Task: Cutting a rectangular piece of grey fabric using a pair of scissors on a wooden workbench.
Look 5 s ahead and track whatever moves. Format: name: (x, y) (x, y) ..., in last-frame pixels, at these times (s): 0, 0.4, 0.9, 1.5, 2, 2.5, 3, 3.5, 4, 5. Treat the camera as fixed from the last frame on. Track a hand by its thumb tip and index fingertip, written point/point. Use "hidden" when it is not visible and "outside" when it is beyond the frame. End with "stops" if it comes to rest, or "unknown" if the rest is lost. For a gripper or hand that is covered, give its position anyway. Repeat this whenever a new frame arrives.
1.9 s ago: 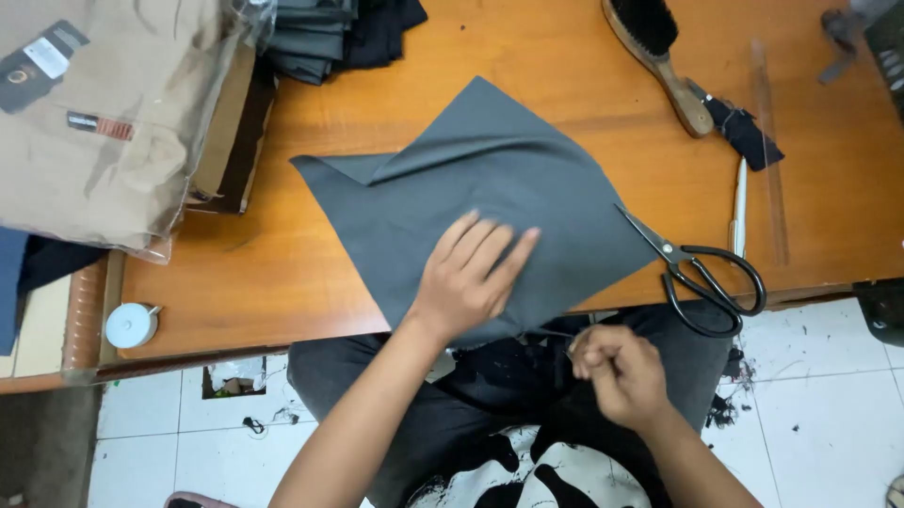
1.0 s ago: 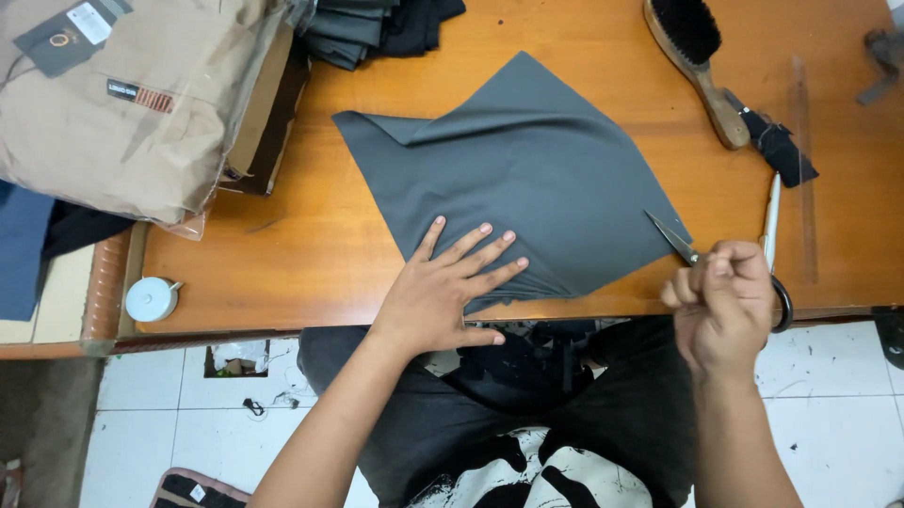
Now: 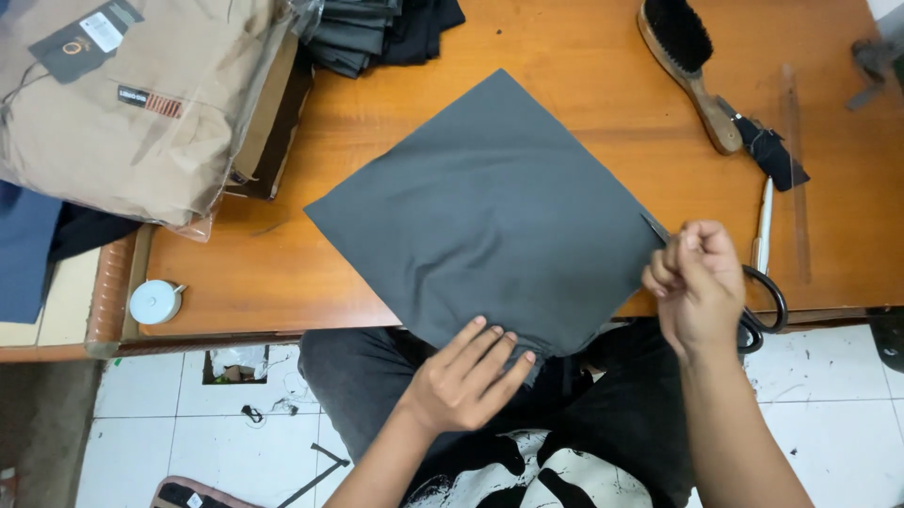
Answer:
grey fabric piece: (492, 219) (486, 238) (495, 275) (483, 273) (482, 275) (477, 265) (433, 229) (431, 191) (443, 194) (462, 212)
black-handled scissors: (720, 282) (720, 282) (720, 282) (720, 282) (720, 282) (720, 282) (720, 282) (720, 282) (726, 271) (678, 412)
left hand: (522, 362)/(529, 357) (538, 411)/(547, 393) (535, 469)/(547, 452) (541, 454)/(538, 455) (541, 480)/(545, 464) (463, 327)/(464, 262) (432, 276)/(379, 234) (434, 209)/(372, 174) (558, 330)/(573, 272) (566, 304)/(586, 328)
right hand: (682, 239)/(689, 246) (670, 199)/(678, 204) (826, 198)/(849, 178) (783, 409)/(773, 440) (607, 296)/(634, 335) (611, 341)/(640, 365) (577, 263)/(575, 222) (705, 277)/(721, 240) (711, 325)/(730, 271) (692, 452)/(627, 384)

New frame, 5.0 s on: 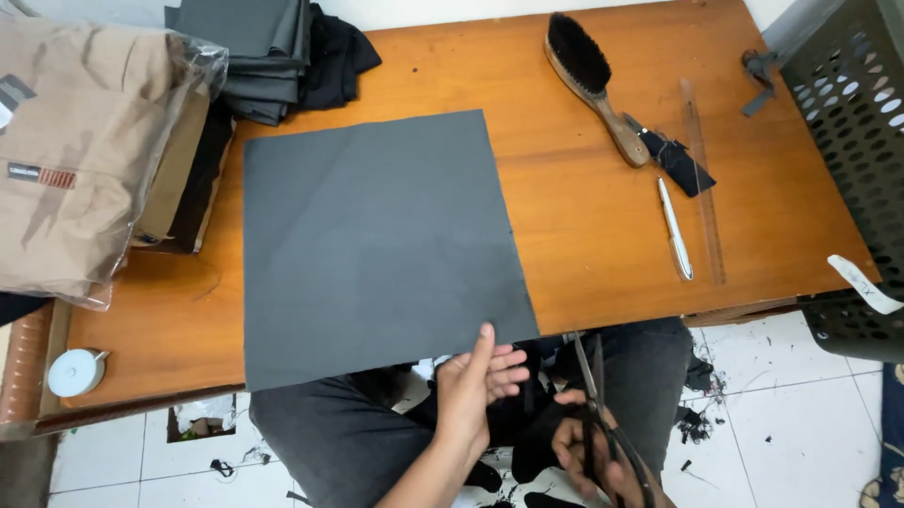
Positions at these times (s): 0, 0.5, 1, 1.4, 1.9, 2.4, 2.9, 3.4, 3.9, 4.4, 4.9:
grey fabric piece: (381, 247) (397, 255) stops
black-handled scissors: (600, 423) (590, 421) (582, 419) (576, 416) (574, 414) (572, 413) (574, 419) (575, 415) (572, 411) stops
left hand: (489, 327)/(516, 347) (531, 347)/(539, 353) (540, 346)/(545, 353) (543, 352)/(543, 353) (549, 355)/(549, 356) (548, 355)/(549, 356) (550, 355)/(550, 358) (551, 359)/(550, 362) (551, 362)/(550, 363) (551, 365)/(548, 367) (551, 366)/(548, 372)
right hand: (614, 462)/(561, 398) (588, 439)/(556, 407) (604, 446)/(549, 419) (592, 434)/(551, 423) (578, 424)/(553, 432) (573, 421)/(558, 439) (585, 415)/(556, 442) (579, 412)/(558, 439) (571, 413)/(559, 440) stops

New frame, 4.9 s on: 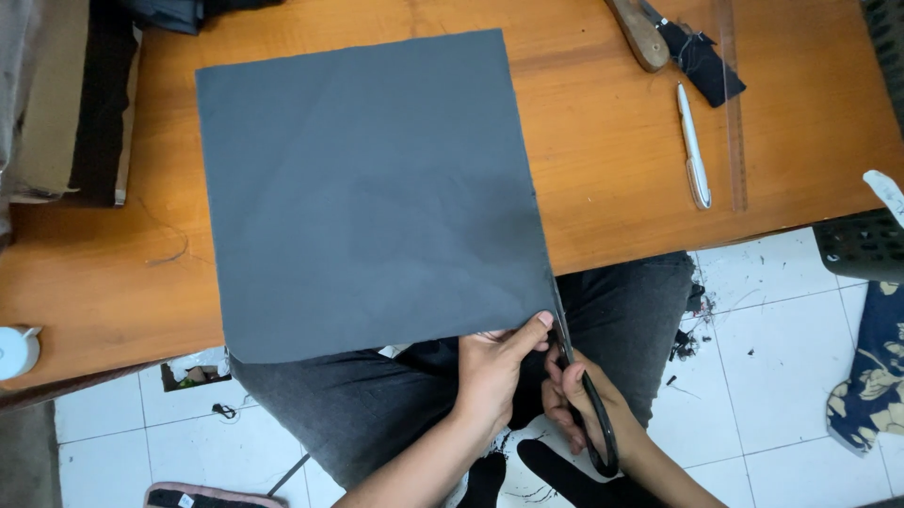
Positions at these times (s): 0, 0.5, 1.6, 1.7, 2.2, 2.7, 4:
left hand: (548, 317)/(545, 322) (548, 317)/(545, 320) (548, 319)/(544, 324) (549, 319)/(544, 330) (549, 319)/(543, 318) (549, 322)/(543, 328) (552, 328)/(543, 340)
right hand: (570, 363)/(553, 389) (573, 364)/(557, 390) (574, 362)/(556, 387) (573, 357)/(553, 386) (572, 350)/(552, 386) (575, 354)/(550, 382) (572, 343)/(551, 386)

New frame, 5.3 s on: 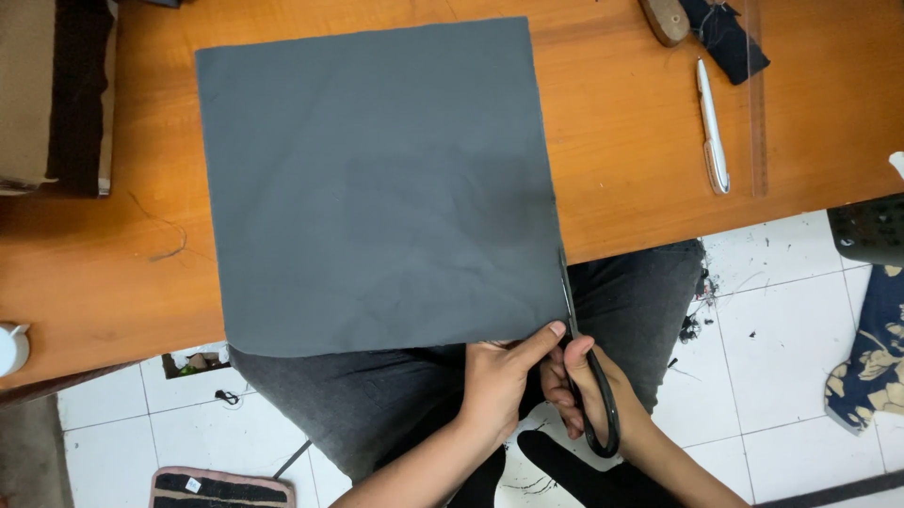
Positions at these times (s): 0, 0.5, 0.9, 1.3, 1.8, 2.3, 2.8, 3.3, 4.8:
grey fabric piece: (381, 185) (384, 187) (385, 189) (383, 189) (383, 188) (384, 189) (388, 192) (386, 192) (392, 204)
black-handled scissors: (576, 341) (580, 342) (580, 336) (577, 334) (575, 333) (577, 332) (577, 329) (574, 327) (577, 317)
left hand: (560, 326)/(553, 339) (562, 329)/(555, 352) (563, 331)/(552, 351) (563, 331)/(553, 353) (563, 330)/(554, 340) (562, 334)/(553, 352) (568, 338)/(557, 364) (568, 335)/(553, 354) (540, 344)/(524, 339)
right hand: (578, 334)/(565, 402) (592, 334)/(567, 401) (590, 324)/(565, 391) (584, 325)/(567, 395) (567, 324)/(562, 382) (583, 326)/(566, 397) (588, 320)/(569, 389) (573, 323)/(568, 383) (586, 307)/(574, 383)

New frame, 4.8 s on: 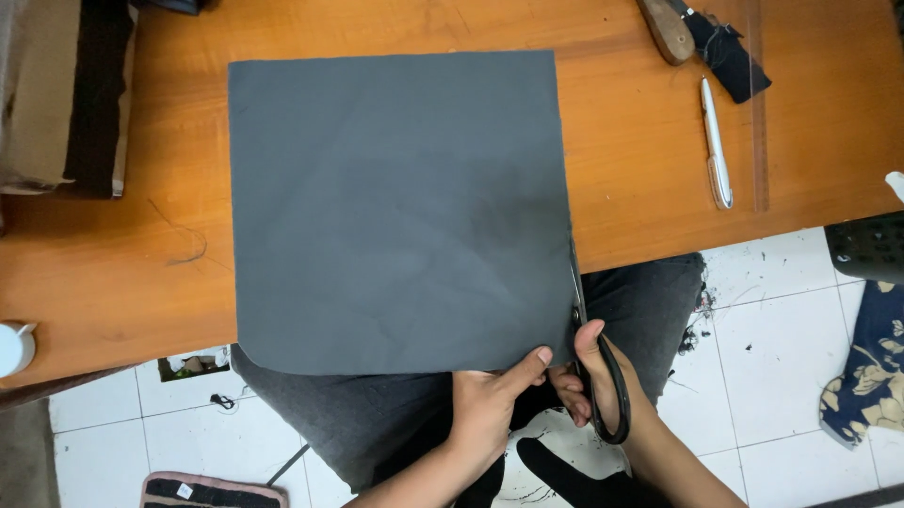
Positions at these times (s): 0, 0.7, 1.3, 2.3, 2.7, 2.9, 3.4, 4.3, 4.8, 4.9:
black-handled scissors: (583, 326) (584, 331) (586, 325) (586, 324) (587, 322) (588, 319) (587, 318) (589, 314) (589, 310) (589, 305)
left hand: (546, 352)/(530, 347) (546, 351)/(528, 343) (549, 356)/(534, 353) (547, 360)/(530, 355) (546, 361)/(526, 351) (545, 363)/(528, 356) (546, 364)/(529, 358) stops
right hand: (593, 317)/(579, 392) (594, 326)/(577, 396) (600, 320)/(574, 388) (584, 318)/(568, 371) (602, 314)/(576, 384) (602, 312)/(582, 383) (588, 309)/(574, 368) (603, 306)/(547, 371) (599, 305)/(552, 365) (596, 296)/(554, 351)

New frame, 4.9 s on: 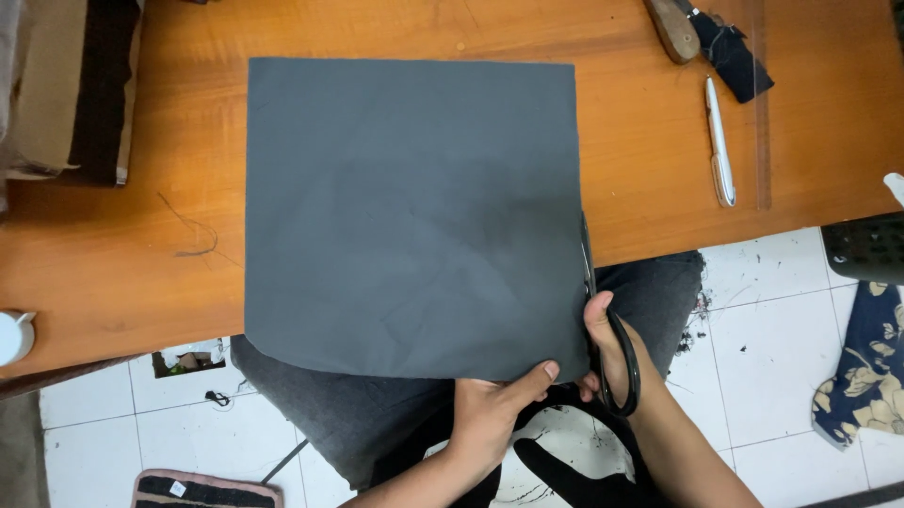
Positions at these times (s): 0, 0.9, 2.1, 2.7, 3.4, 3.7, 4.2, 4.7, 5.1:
black-handled scissors: (593, 301) (590, 297) (591, 292) (597, 287) (594, 277) stops
left hand: (552, 364)/(534, 359) (549, 367)/(536, 356) (551, 373)/(533, 353) (549, 374)/(533, 361) (553, 380)/(539, 368) stops
right hand: (602, 291)/(557, 347) (591, 286)/(560, 340) (589, 277)/(552, 311) (607, 280)/(548, 325) (596, 263)/(563, 312) (591, 260)/(557, 288) (597, 262)/(563, 314) (599, 256)/(561, 312) (591, 255)/(562, 307)

